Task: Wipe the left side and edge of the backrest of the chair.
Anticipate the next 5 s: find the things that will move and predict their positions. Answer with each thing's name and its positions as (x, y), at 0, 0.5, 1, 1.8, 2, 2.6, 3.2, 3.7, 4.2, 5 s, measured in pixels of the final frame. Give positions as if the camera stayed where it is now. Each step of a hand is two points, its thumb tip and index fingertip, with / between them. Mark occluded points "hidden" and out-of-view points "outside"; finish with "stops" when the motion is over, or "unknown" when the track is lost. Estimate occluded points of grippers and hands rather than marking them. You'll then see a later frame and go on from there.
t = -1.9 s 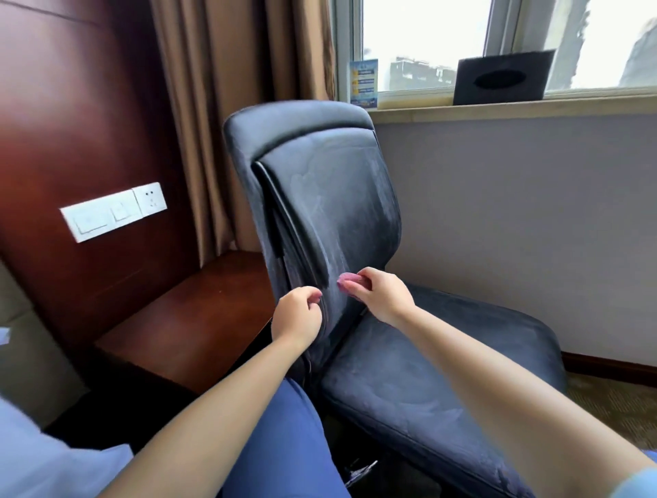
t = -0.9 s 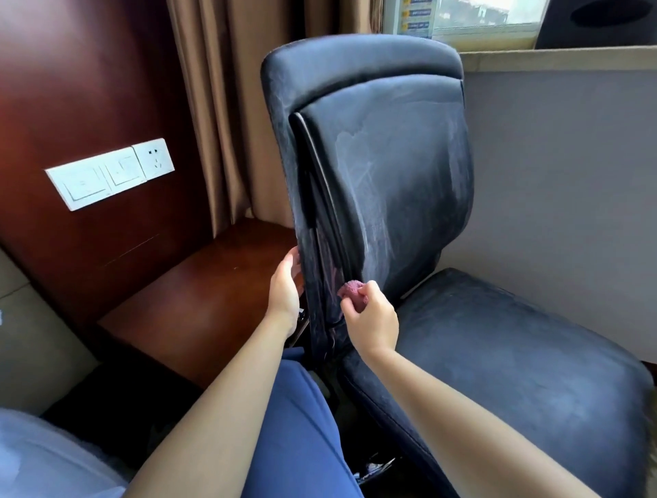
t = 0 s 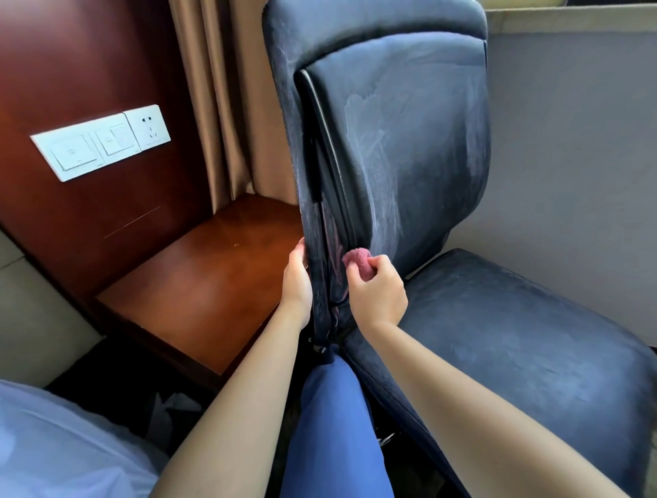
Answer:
pink cleaning cloth: (359, 263) (356, 290) (358, 295) (354, 347) (352, 345) (353, 340) (370, 318) (340, 350) (369, 329) (370, 314)
black leather office chair: (421, 241) (422, 245) (425, 247) (410, 264) (411, 261) (411, 261) (413, 263) (409, 262) (414, 261) (417, 261)
left hand: (307, 242)/(330, 240) (311, 238)/(330, 236) (305, 245)/(326, 239) (306, 287)/(330, 284) (293, 286)/(315, 276) (297, 293)/(315, 277) (301, 293)/(318, 279) (304, 295)/(324, 283) (307, 293)/(325, 281) (306, 279)/(331, 275)
right hand: (355, 259)/(362, 269) (354, 288)/(360, 298) (359, 286)/(356, 293) (351, 336)/(351, 340) (355, 333)/(353, 338) (351, 326)/(354, 332) (366, 303)/(373, 304) (343, 338)/(338, 344) (361, 322)/(367, 319) (364, 311)/(366, 306)

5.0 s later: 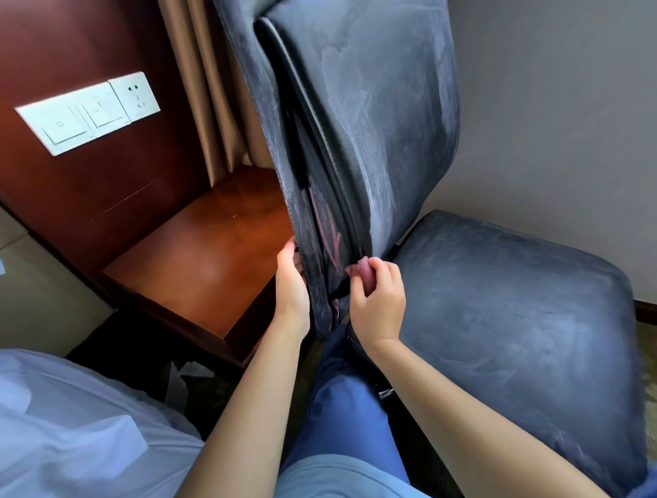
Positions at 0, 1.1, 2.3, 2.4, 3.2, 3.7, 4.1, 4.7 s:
pink cleaning cloth: (363, 274) (341, 225) (304, 184) (302, 186) (347, 261) (353, 284) (355, 289) (351, 277)
left hand: (296, 240)/(321, 235) (274, 211)/(301, 191) (274, 213)/(305, 199) (275, 213)/(306, 200) (276, 220)/(297, 201) (282, 237)/(307, 222) (286, 244)/(308, 232) (291, 253)/(314, 242)
right hand: (357, 271)/(359, 267) (347, 230)/(343, 215) (321, 192)/(315, 173) (316, 195)/(310, 173) (332, 254)/(321, 248) (336, 287)/(324, 278) (333, 292)/(327, 284) (331, 272)/(324, 268)

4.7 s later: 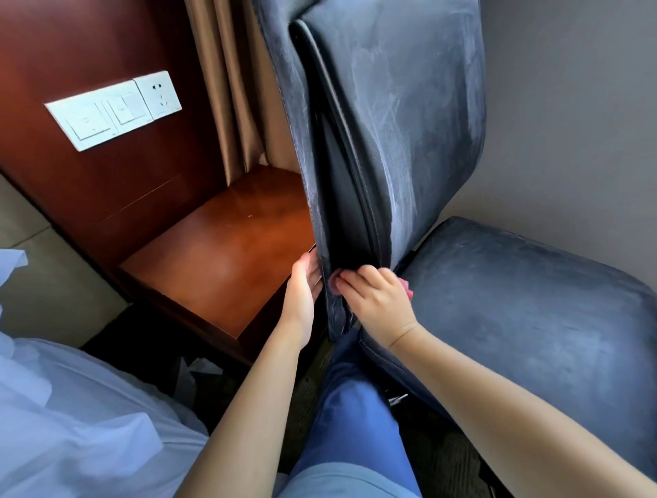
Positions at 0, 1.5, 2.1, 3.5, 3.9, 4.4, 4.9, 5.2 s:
pink cleaning cloth: (370, 283) (326, 247) (328, 248) (315, 188) (322, 232) (325, 279) (332, 319) (340, 342)
black leather office chair: (426, 216) (420, 231) (423, 226) (424, 224) (424, 228) stops
left hand: (309, 256)/(333, 246) (299, 267)/(331, 263) (283, 245)/(320, 243) (271, 223)/(315, 229) (273, 232)/(318, 234) (277, 255)/(320, 255) (305, 278)/(335, 278) (303, 278)/(328, 280)
right hand: (350, 277)/(342, 273) (337, 251)/(327, 238) (331, 257)/(323, 244) (326, 184)/(312, 178) (328, 237)/(319, 223) (326, 281)/(318, 271) (332, 311)/(331, 307) (334, 333)/(338, 344)

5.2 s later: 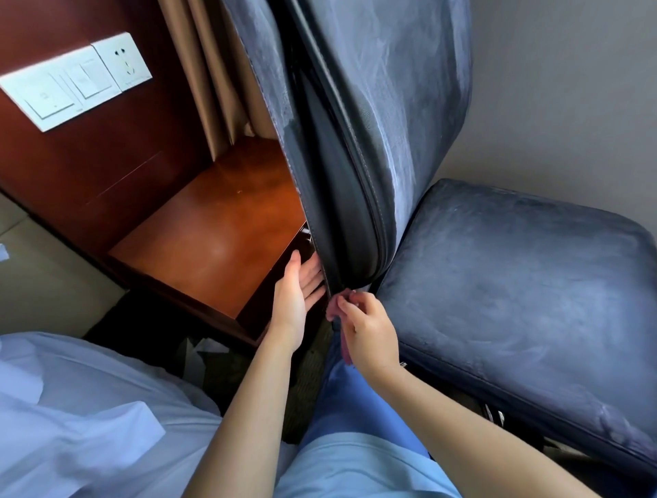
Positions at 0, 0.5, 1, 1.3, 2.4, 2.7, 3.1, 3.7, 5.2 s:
pink cleaning cloth: (341, 316) (321, 294) (333, 322) (338, 324) (349, 317) (343, 314) (341, 311) (345, 314) (331, 327)
left hand: (296, 253)/(324, 253) (294, 254)/(326, 257) (304, 262)/(332, 261) (310, 266)/(331, 260) (317, 272)/(330, 265) (321, 272)/(333, 263) (320, 270)/(328, 260) (320, 268)/(325, 258) (319, 274)/(329, 261)
right hand: (334, 307)/(338, 318) (328, 303)/(321, 290) (333, 307)/(328, 312) (347, 308)/(339, 297) (358, 298)/(346, 292) (351, 292)/(345, 282) (349, 290)/(338, 291) (347, 281)/(337, 285) (343, 309)/(339, 311)

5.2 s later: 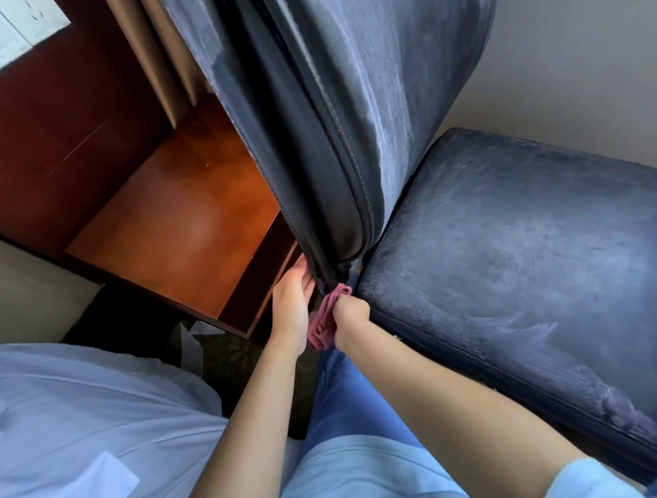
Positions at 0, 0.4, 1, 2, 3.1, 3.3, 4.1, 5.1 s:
pink cleaning cloth: (325, 316) (327, 319) (324, 317) (335, 317) (270, 148) (270, 162) (240, 98) (185, 17)
black leather office chair: (416, 164) (417, 165) (417, 163) (416, 162) (442, 149) (448, 143) (441, 137) (441, 124)
left hand: (305, 266)/(316, 249) (306, 266)/(316, 247) (305, 264)/(315, 245) (304, 266)/(312, 249) (236, 161)/(289, 129) (212, 134)/(256, 91) outside outside
right hand: (337, 297)/(333, 297) (340, 288)/(356, 298) (326, 285)/(343, 277) (347, 288)/(346, 295) (272, 152)/(274, 128) (276, 168)/(278, 145) (262, 109)/(243, 69) (222, 42)/outside

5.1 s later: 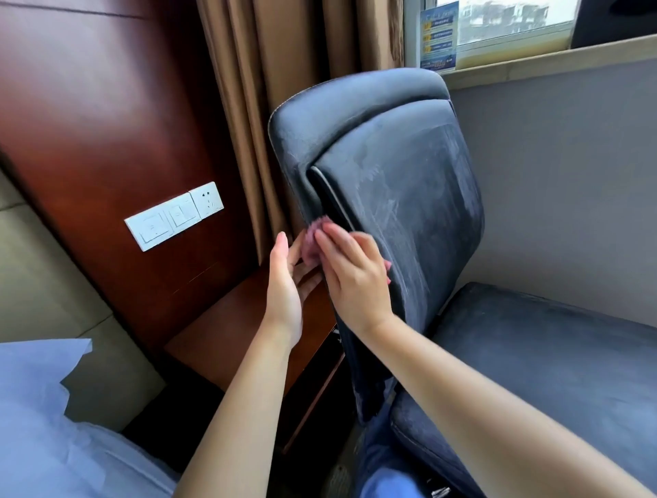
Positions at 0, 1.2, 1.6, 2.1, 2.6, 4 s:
pink cleaning cloth: (316, 240) (302, 183) (329, 227) (341, 219) (336, 213) (324, 217)
left hand: (283, 235)/(323, 226) (283, 243)/(317, 233) (295, 259)/(331, 251) (304, 269)/(334, 263) (307, 273)/(334, 267) (305, 282)/(333, 276)
right hand: (328, 248)/(322, 228) (322, 190)/(306, 176) (345, 232)/(329, 219) (348, 231)/(337, 211) (345, 226)/(333, 206) (339, 217)/(320, 211)

